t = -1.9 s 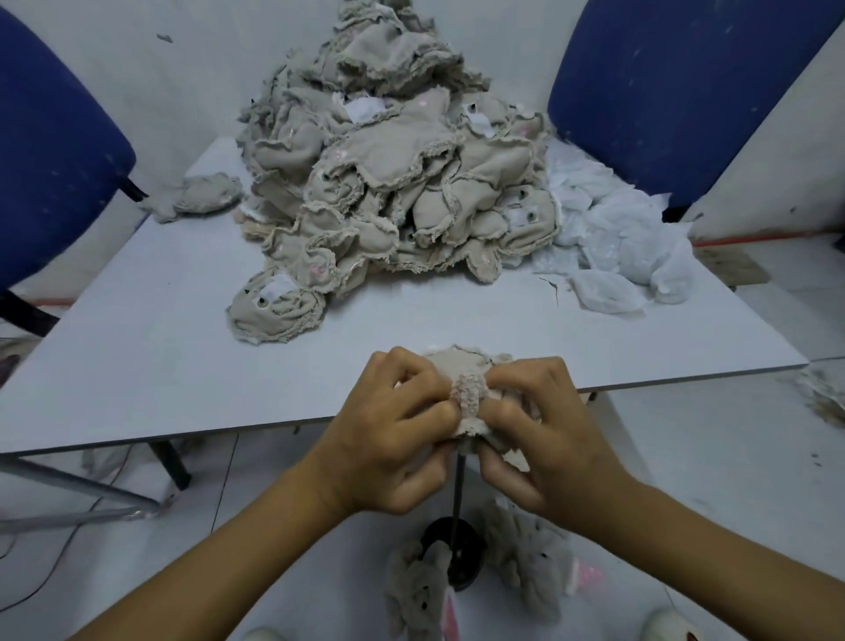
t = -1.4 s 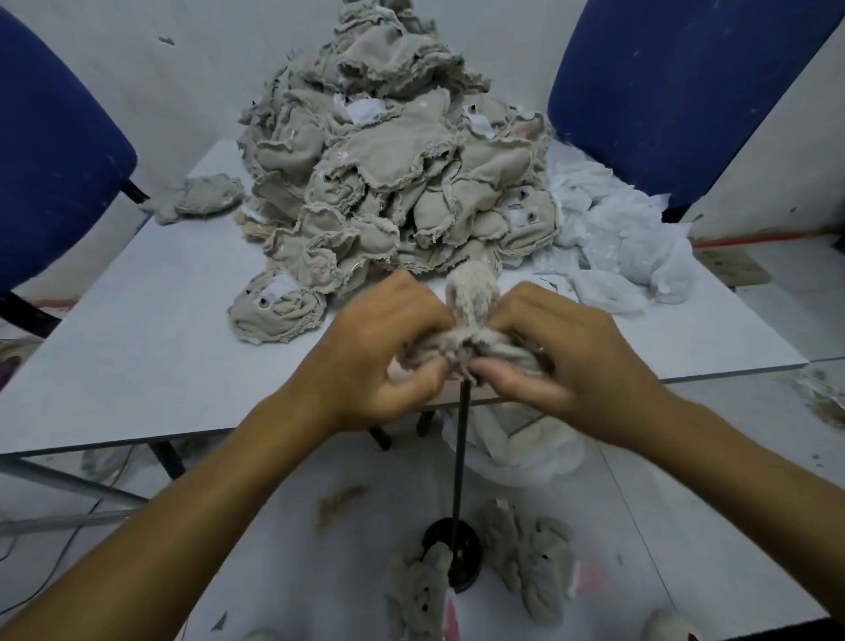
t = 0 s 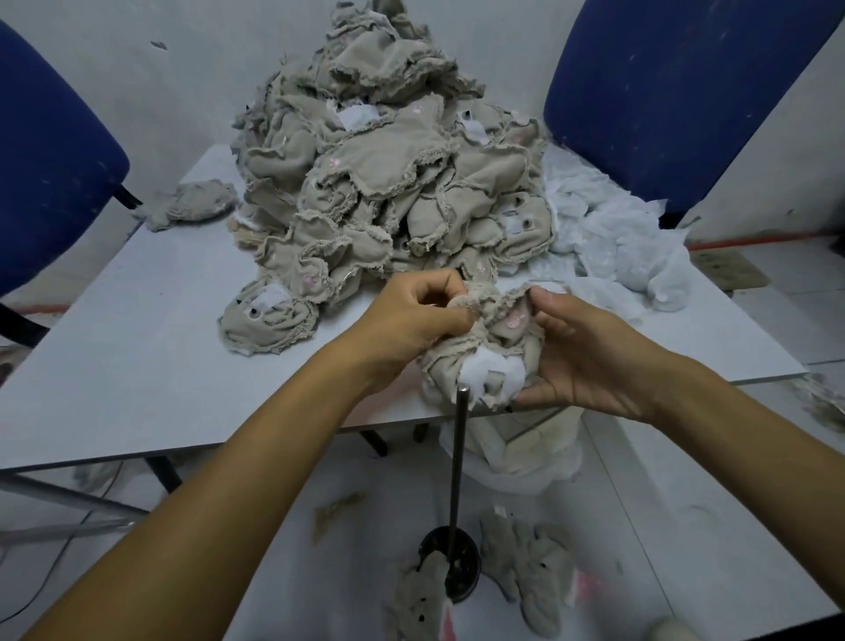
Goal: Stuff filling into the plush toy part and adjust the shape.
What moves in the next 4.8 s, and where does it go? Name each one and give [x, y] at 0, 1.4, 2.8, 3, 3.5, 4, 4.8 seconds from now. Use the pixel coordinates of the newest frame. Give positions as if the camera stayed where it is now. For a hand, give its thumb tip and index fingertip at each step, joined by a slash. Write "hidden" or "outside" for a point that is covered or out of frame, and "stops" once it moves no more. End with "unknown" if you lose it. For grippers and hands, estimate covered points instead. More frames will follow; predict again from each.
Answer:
grey plush toy skin with pink hat: [485, 346] [480, 351] [485, 406] [476, 430] [494, 331] [507, 335] [471, 335]
left hand: [471, 322]/[457, 315] [468, 334]/[442, 337] [455, 452]/[450, 460] [456, 467]/[447, 481] [472, 389]/[456, 394] [493, 293]/[490, 305] [460, 322]/[449, 316]
right hand: [522, 297]/[470, 316] [481, 348]/[495, 345] [484, 450]/[490, 458] [476, 455]/[476, 469] [495, 394]/[519, 408] [510, 347]/[516, 345] [474, 370]/[478, 353]

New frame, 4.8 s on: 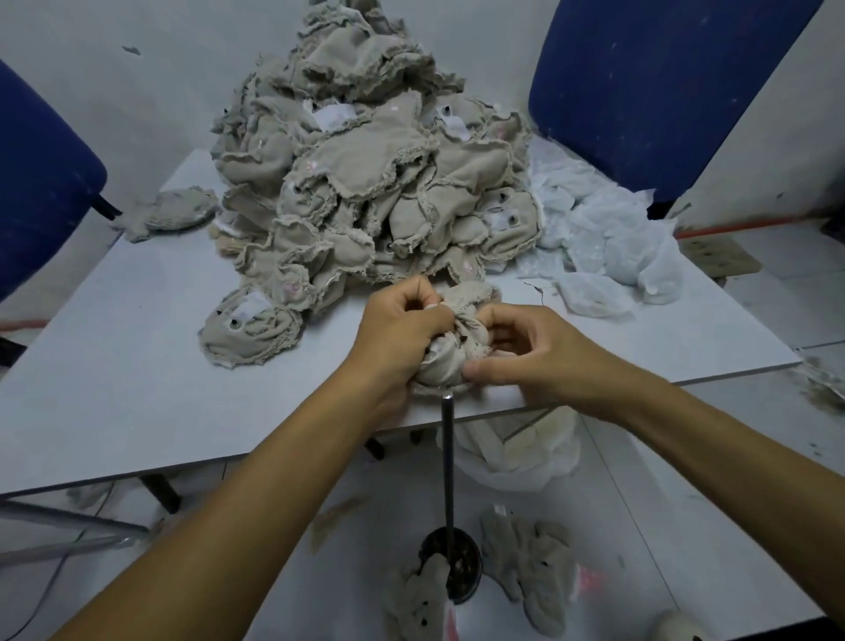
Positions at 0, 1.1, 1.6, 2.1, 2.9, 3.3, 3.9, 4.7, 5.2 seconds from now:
grey plush toy skin with pink hat: [457, 338] [444, 343] [450, 335] [445, 337] [452, 322] [438, 336] [446, 322] [453, 318] [445, 320]
left hand: [446, 325]/[433, 321] [444, 333]/[426, 326] [452, 319]/[432, 317] [446, 332]/[431, 324] [434, 342]/[431, 325] [443, 344]/[421, 333] [450, 349]/[432, 333] [448, 324]/[438, 327] [438, 318]/[418, 322]
right hand: [462, 375]/[465, 357] [447, 379]/[467, 359] [451, 334]/[480, 349] [451, 328]/[468, 354] [455, 354]/[485, 355] [430, 377]/[448, 351] [443, 313]/[462, 338] [447, 317]/[468, 327] [434, 340]/[453, 337]

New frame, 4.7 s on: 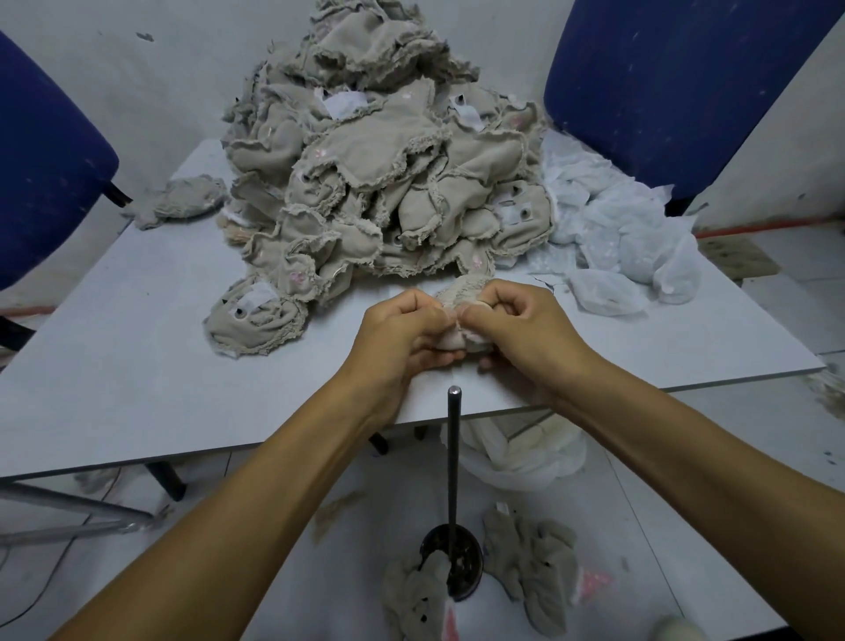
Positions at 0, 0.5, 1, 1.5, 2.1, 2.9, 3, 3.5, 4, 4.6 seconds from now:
grey plush toy skin with pink hat: [461, 312] [452, 314] [459, 301] [462, 304] [447, 308] [451, 320] [447, 311] [443, 319] [450, 333] [441, 289]
left hand: [456, 318]/[445, 321] [445, 312]/[425, 315] [448, 324]/[434, 318] [447, 322]/[439, 324] [428, 320]/[419, 327] [447, 347]/[454, 291] [448, 335]/[449, 293] [440, 336]/[453, 325] [430, 342]/[443, 343] [387, 287]/[413, 251]
right hand: [454, 311]/[476, 322] [440, 334]/[460, 331] [454, 319]/[469, 327] [459, 317]/[472, 335] [438, 334]/[452, 339] [473, 285]/[480, 300] [484, 270]/[502, 269] [479, 295]/[471, 273] [470, 294]/[463, 305] [523, 259]/[524, 277]

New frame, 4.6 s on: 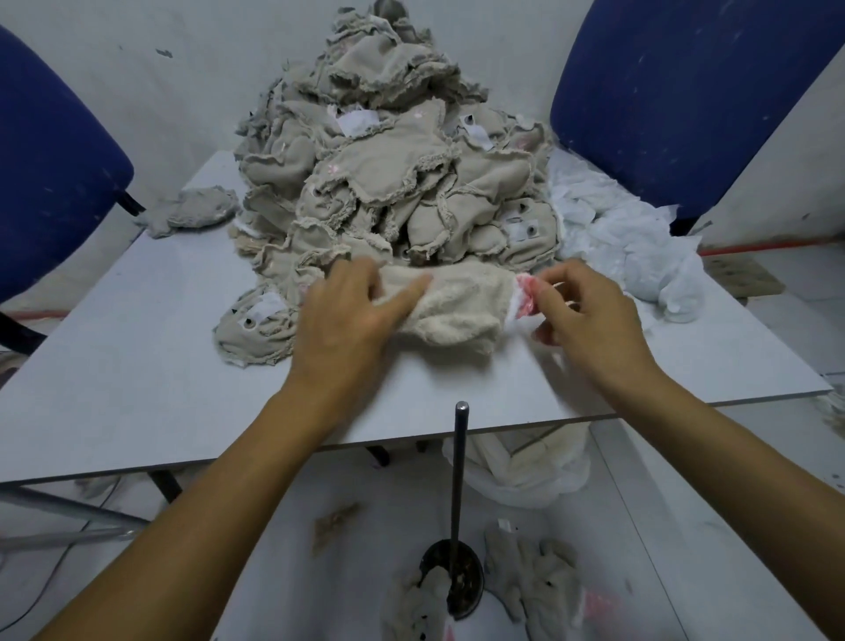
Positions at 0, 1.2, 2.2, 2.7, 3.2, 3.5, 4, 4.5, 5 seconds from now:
grey plush toy skin with pink hat: [449, 304] [440, 393] [484, 373] [470, 347] [443, 401] [466, 417] [478, 417] [474, 434] [470, 452]
left hand: [395, 301]/[421, 266] [453, 332]/[449, 334] [465, 310]/[464, 296] [449, 334]/[449, 339] [430, 444]/[415, 441] [471, 404]/[468, 318] [440, 412]/[412, 411] [471, 444]/[447, 434] [466, 459]/[436, 457]
right hand: [530, 276]/[531, 294] [464, 338]/[457, 330] [489, 319]/[497, 305] [494, 335]/[491, 319] [455, 423]/[442, 423] [460, 461]/[477, 383] [482, 410]/[495, 374] [478, 437]/[470, 381] [471, 460]/[486, 440]

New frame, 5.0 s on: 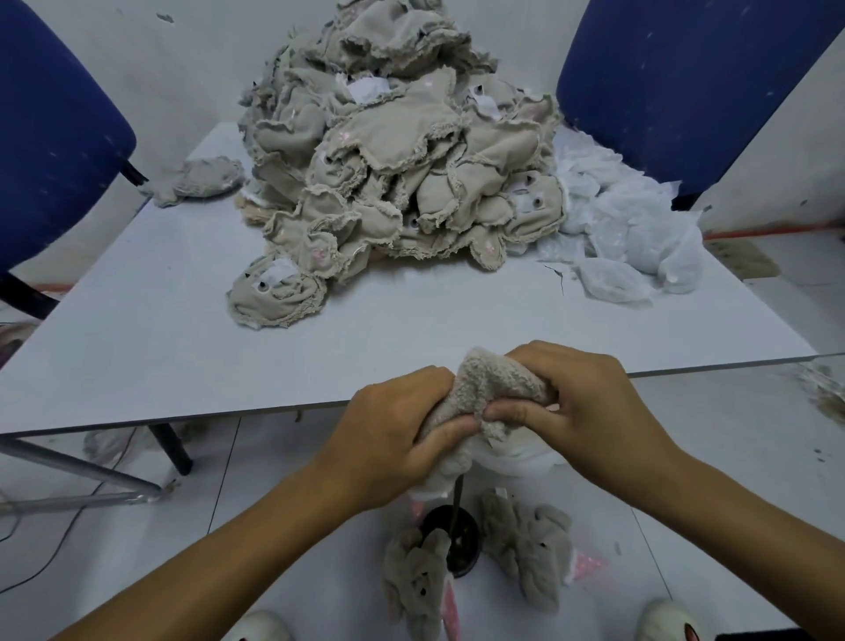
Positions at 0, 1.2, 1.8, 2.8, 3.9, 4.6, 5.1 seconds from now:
grey plush toy skin with pink hat: [478, 403] [475, 404] [469, 411] [459, 409] [461, 397] [462, 400] [449, 386]
left hand: [475, 409]/[445, 410] [468, 380]/[482, 341] [490, 410]/[496, 372] [479, 383]/[490, 361] [419, 405]/[438, 402] [469, 416]/[475, 391] [449, 409]/[455, 378]
right hand: [479, 410]/[494, 392] [480, 420]/[499, 399] [479, 437]/[493, 411] [478, 390]/[481, 387] [481, 396]/[481, 365] [473, 415]/[489, 410] [477, 391]/[472, 368]

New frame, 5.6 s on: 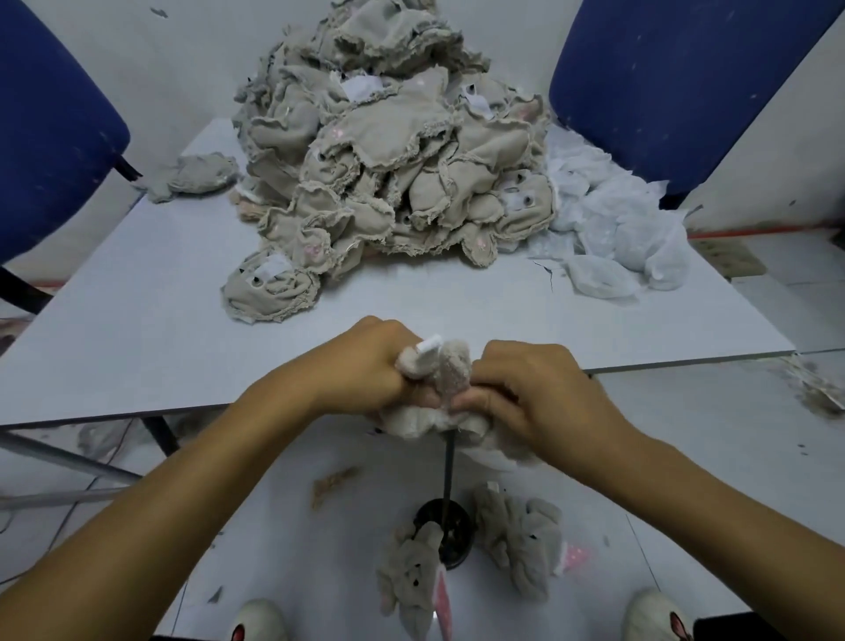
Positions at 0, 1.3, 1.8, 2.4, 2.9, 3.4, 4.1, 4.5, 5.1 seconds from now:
grey plush toy skin with pink hat: [438, 394] [498, 327] [489, 330] [442, 350] [446, 345] [444, 344] [454, 331] [444, 340] [445, 337]
small white filling pouch: [603, 278] hidden [553, 235] [489, 309] [491, 308] [487, 309] [466, 304] [443, 313] hidden
left hand: [434, 397]/[416, 393] [493, 309]/[479, 306] [468, 312]/[469, 308] [457, 298]/[463, 282] [457, 290]/[466, 281] [459, 289]/[467, 278] [464, 288]/[454, 280] [430, 296]/[451, 260] [440, 305]/[471, 261]
right hand: [446, 389]/[465, 395] [554, 307]/[535, 265] [550, 232]/[564, 237] [490, 332]/[481, 301] [476, 320]/[483, 291] [472, 315]/[473, 299] [491, 292]/[479, 251] [458, 315]/[432, 277] [465, 321]/[438, 284]

